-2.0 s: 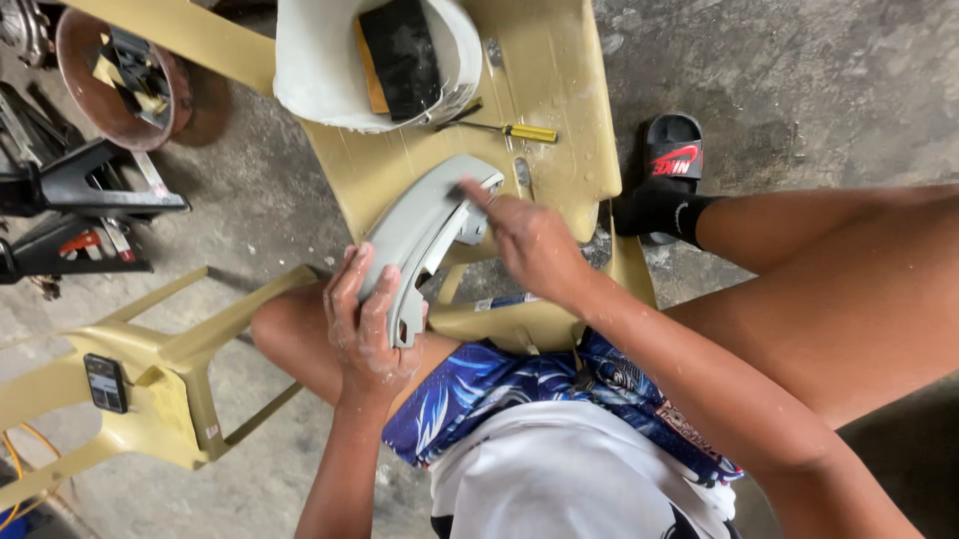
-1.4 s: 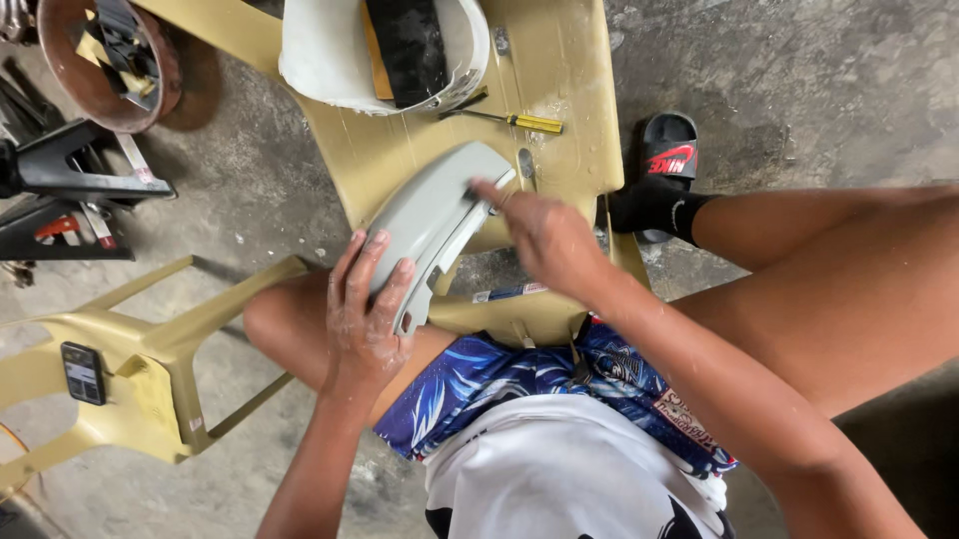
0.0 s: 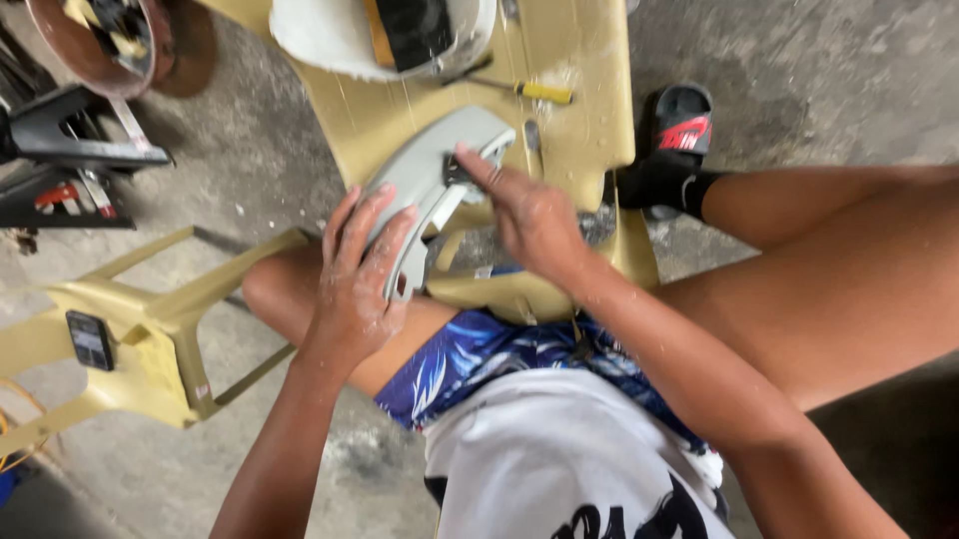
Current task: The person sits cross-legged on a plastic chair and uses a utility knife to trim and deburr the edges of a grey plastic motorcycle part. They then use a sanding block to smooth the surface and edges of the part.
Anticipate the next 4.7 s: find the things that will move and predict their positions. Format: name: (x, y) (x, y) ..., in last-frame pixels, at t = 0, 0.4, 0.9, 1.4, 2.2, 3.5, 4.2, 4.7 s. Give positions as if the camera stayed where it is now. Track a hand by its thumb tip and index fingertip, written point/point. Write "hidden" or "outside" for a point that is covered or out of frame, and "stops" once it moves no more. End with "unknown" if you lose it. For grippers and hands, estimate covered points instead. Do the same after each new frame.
small folded piece of dark sandpaper: (456, 168) (493, 135) (465, 156) (486, 129) (502, 126) (492, 113) (476, 119) (469, 127)
right hand: (501, 182)/(458, 131) (517, 168)/(484, 103) (509, 180)/(469, 118) (510, 177)/(485, 104) (505, 147)/(497, 82) (505, 139)/(471, 63) (505, 149)/(460, 75) (509, 152)/(458, 81)

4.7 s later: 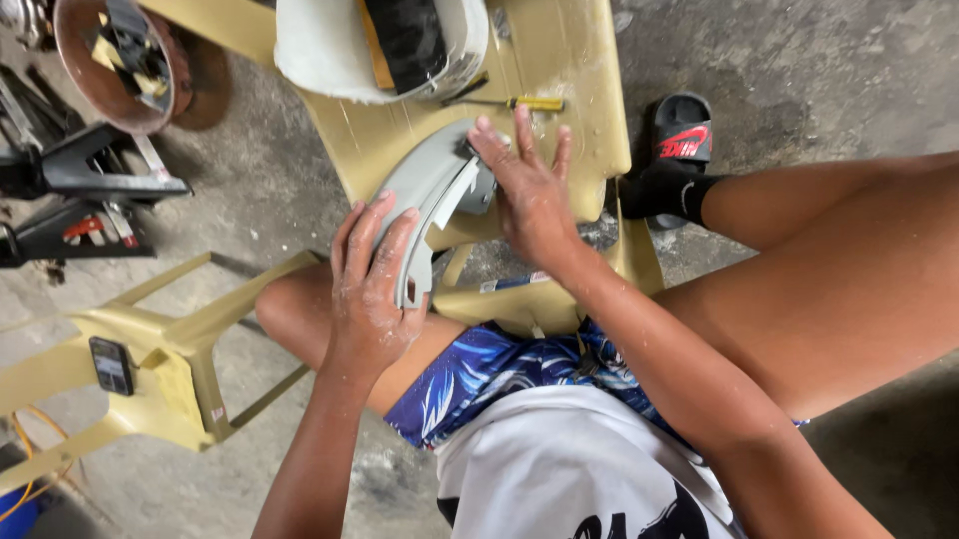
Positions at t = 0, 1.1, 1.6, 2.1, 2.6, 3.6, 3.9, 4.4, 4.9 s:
small folded piece of dark sandpaper: (468, 145) (495, 133) (493, 140) (488, 144) (476, 152) (502, 132) (493, 132) (464, 139) (462, 139)
right hand: (508, 167)/(455, 102) (512, 179)/(478, 94) (506, 186)/(477, 102) (505, 187)/(475, 115) (507, 190)/(467, 129) (520, 189)/(495, 131) (526, 191)/(495, 140) (489, 162)/(441, 98) (494, 173)/(447, 114)

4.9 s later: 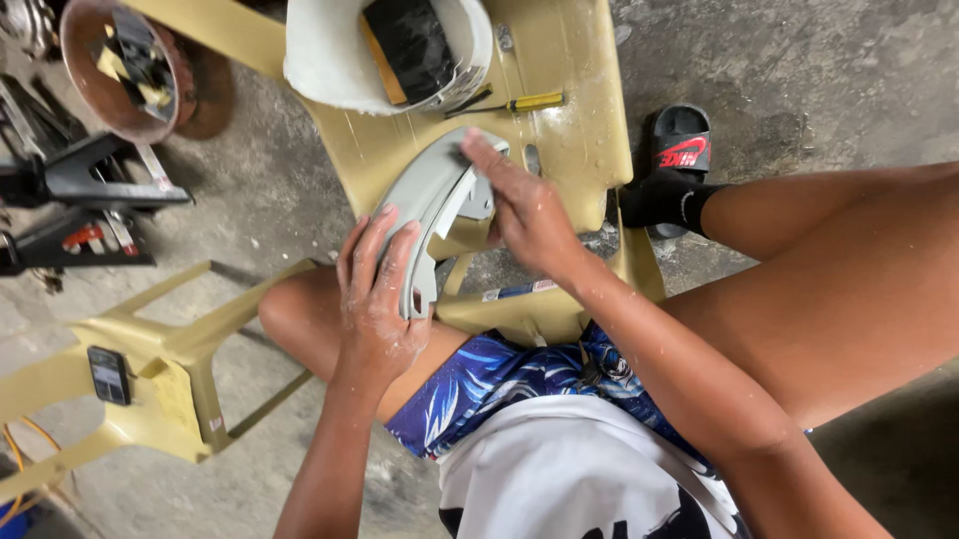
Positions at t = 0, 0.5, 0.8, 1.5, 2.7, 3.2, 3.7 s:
grey plastic motorcycle part: (429, 202) (434, 212) (439, 227) (450, 215) (447, 191) (451, 192) (467, 195)
small folded piece of dark sandpaper: (466, 148) (508, 145) (511, 162) (502, 215) (479, 215) (384, 83) hidden
left hand: (420, 287)/(413, 227) (422, 298)/(408, 255) (425, 312)/(412, 284) (443, 305)/(440, 265) (448, 275)/(445, 212) (473, 268)/(460, 209) (520, 271)/(493, 195)
right hand: (498, 182)/(452, 123) (503, 160)/(495, 111) (529, 188)/(513, 151) (533, 247)/(488, 216) (534, 233)/(470, 205) (412, 98)/(364, 67) (344, 74)/(317, 25)

